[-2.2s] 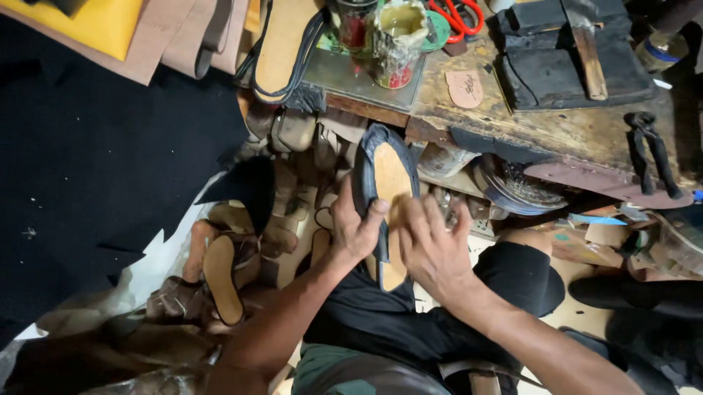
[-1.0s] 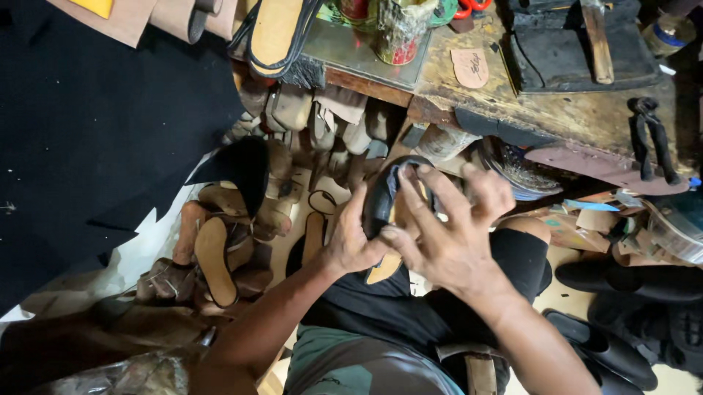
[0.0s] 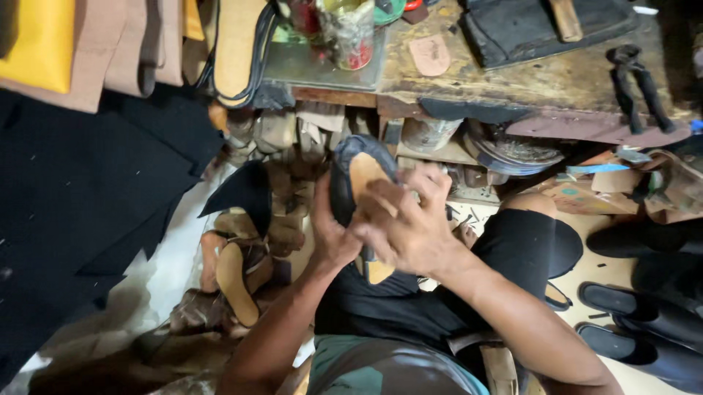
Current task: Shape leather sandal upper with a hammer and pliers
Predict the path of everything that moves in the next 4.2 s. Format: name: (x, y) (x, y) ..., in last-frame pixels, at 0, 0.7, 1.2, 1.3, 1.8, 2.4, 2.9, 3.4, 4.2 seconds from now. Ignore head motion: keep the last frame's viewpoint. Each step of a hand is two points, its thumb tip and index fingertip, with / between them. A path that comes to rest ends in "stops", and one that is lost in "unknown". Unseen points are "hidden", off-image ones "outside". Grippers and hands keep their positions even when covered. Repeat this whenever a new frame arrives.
black leather sandal on wooden last: (362, 203) (428, 199) (534, 221) (542, 224) (555, 227) (546, 223) (561, 228) (561, 232) (568, 232)
black metal pincer pliers: (637, 88) (636, 88) (645, 254) (622, 273) (576, 260) (562, 255) (580, 261) (579, 265) (580, 272)
left hand: (368, 206)/(343, 174) (430, 193)/(418, 160) (558, 224)/(567, 189) (562, 230)/(570, 198) (564, 226)/(575, 213) (558, 226)/(558, 206) (568, 232)/(572, 210) (573, 234)/(572, 219) (575, 239)/(581, 217)
right hand: (362, 223)/(364, 192) (613, 92)/(646, 68) (637, 239)/(625, 249) (614, 261)/(607, 284) (582, 272)/(595, 239) (586, 271)/(590, 251) (600, 279)/(603, 260) (604, 282)/(602, 261) (590, 282)/(589, 256)

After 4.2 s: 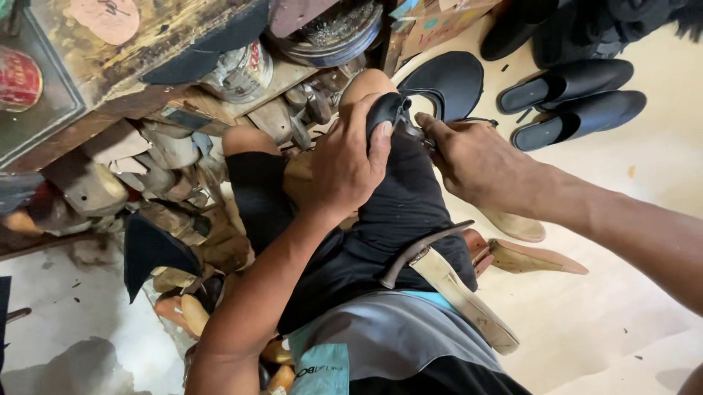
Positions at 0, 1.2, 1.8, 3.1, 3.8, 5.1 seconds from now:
black leather sandal on wooden last: (379, 118) (374, 129) (385, 127) (392, 141) stops
black metal pincer pliers: (426, 140) (422, 130) (429, 142) (435, 151) (431, 156) (450, 149)
left hand: (387, 124)/(384, 91) (383, 129)/(385, 98) (393, 129)/(396, 96) (401, 134)/(405, 106) (401, 134)/(405, 107) (401, 131)/(411, 108)
right hand: (435, 149)/(423, 120) (455, 133)/(442, 112) (457, 149)/(449, 138) (452, 155)/(437, 138) (449, 169)/(442, 157) (447, 167)/(470, 172)

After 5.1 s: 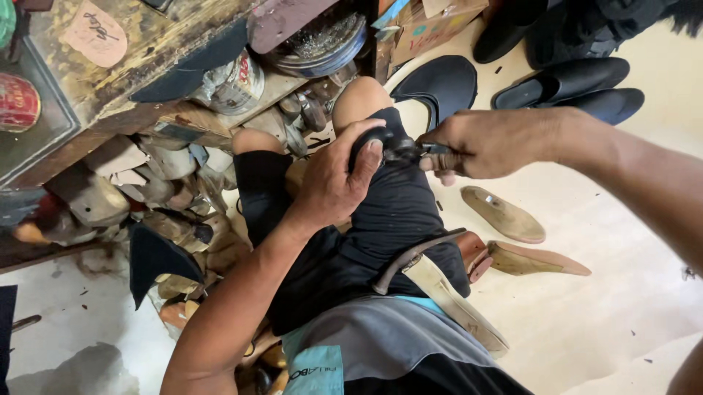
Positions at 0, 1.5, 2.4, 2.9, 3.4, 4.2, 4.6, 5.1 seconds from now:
black leather sandal on wooden last: (368, 145) (373, 153) (365, 158) (360, 184) (349, 181) (333, 187) stops
black metal pincer pliers: (428, 154) (429, 152) (420, 166) (407, 179) (389, 186) (359, 206) (349, 208) (347, 214)
left hand: (375, 139)/(387, 116) (373, 135)/(383, 125) (373, 146)/(374, 127) (371, 150)/(382, 129) (357, 154)/(368, 130) (331, 166)/(353, 138) (329, 174)/(348, 140) (323, 176)/(345, 150)
right hand: (425, 171)/(449, 175) (428, 177)/(460, 185) (406, 183)/(434, 207) (399, 190)/(411, 200) (386, 199)/(395, 204) (354, 215)/(367, 239) (347, 215)/(353, 240) (336, 223)/(336, 257)

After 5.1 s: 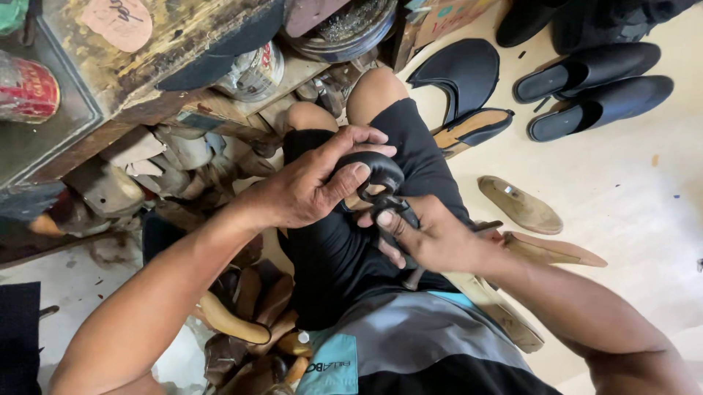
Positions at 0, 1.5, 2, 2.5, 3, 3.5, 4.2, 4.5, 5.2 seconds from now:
black leather sandal on wooden last: (370, 183) (324, 183) (328, 200) (329, 205) (312, 206) (294, 210) (290, 207) (286, 195) (268, 200)
black metal pincer pliers: (395, 211) hidden hidden hidden hidden outside stops
cobbler's hammer with pale wooden handle: (475, 289) (475, 289) (486, 260) (444, 152) (400, 169) (359, 177) (334, 147) (267, 157) (320, 129)
left hand: (365, 168)/(386, 140) (320, 176)/(343, 157) (328, 194)/(353, 163) (331, 199)/(341, 168) (316, 199)/(316, 160) (270, 202)/(251, 185) (272, 199)/(249, 187) (269, 189)/(247, 180) (249, 185)/(216, 164)
right hand: (375, 217)/(374, 253) (411, 31)/(434, 52) (494, 296)/(493, 246) (443, 198)/(447, 132) (420, 204)/(401, 141) (373, 198)/(374, 146) (334, 192)/(333, 171) (293, 206)/(292, 192) (347, 169)/(343, 139)

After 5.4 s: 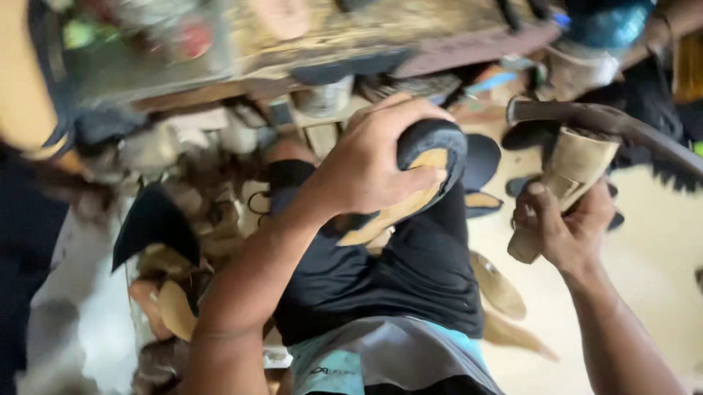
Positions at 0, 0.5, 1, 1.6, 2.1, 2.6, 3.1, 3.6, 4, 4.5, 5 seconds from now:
black leather sandal on wooden last: (409, 184) (437, 201) (416, 208) (408, 198) (405, 207) (395, 207) (398, 208) (403, 204) (466, 186) (456, 196) (425, 193)
cobbler's hammer with pale wooden handle: (573, 167) (640, 178) (564, 202) (539, 169) (593, 212) (517, 204) (584, 202) (523, 204) (574, 222) (568, 210) (618, 223)
left hand: (433, 166)/(439, 120) (477, 198)/(467, 175) (458, 200)/(438, 182) (453, 195)/(430, 171) (452, 198)/(428, 167) (445, 191)/(419, 163) (448, 196)/(420, 162) (460, 196)/(430, 167) (494, 195)/(475, 160) (487, 201)/(481, 181) (465, 194)/(441, 169)
right hand: (526, 184)/(539, 177) (568, 217)/(587, 202) (512, 214)/(515, 194) (502, 219)/(508, 215) (514, 218)/(516, 224) (502, 226)/(506, 230) (516, 215)/(518, 210) (499, 226)/(502, 227) (533, 233)/(536, 229) (536, 242)/(546, 216) (552, 237)/(574, 222)

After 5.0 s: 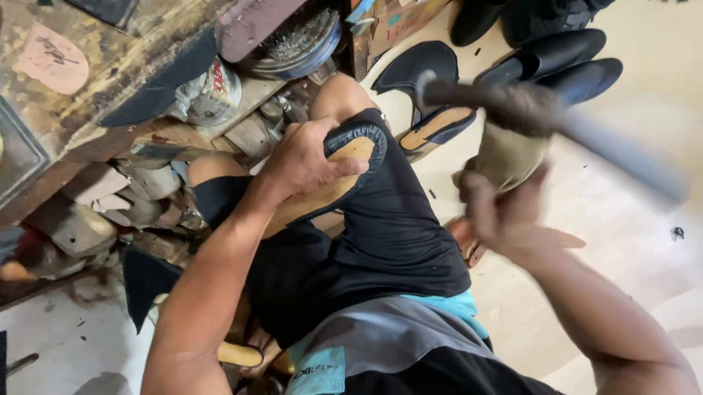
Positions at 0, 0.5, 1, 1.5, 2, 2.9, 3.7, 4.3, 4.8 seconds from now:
black leather sandal on wooden last: (327, 179) (313, 179) (280, 181) (203, 263) (196, 311) (211, 329) (216, 311) (209, 317) (220, 325)
cobbler's hammer with pale wooden handle: (512, 148) (423, 171) (424, 271) (393, 294) (415, 255) (263, 163) (247, 186) (311, 244) (297, 212)
left hand: (365, 164)/(338, 143) (357, 156)/(330, 131) (311, 145)/(288, 121) (42, 274)/(105, 190) (169, 289)/(142, 245) (205, 303)/(191, 271) (189, 289)/(186, 255) (179, 285)/(155, 252) (210, 293)/(182, 263)
right hand: (468, 176)/(485, 152) (425, 184)/(434, 174) (431, 273)/(440, 272) (319, 324)/(302, 252) (418, 278)/(416, 244) (280, 227)/(239, 179) (257, 224)/(237, 189) (310, 250)/(295, 229) (303, 236)/(272, 193)

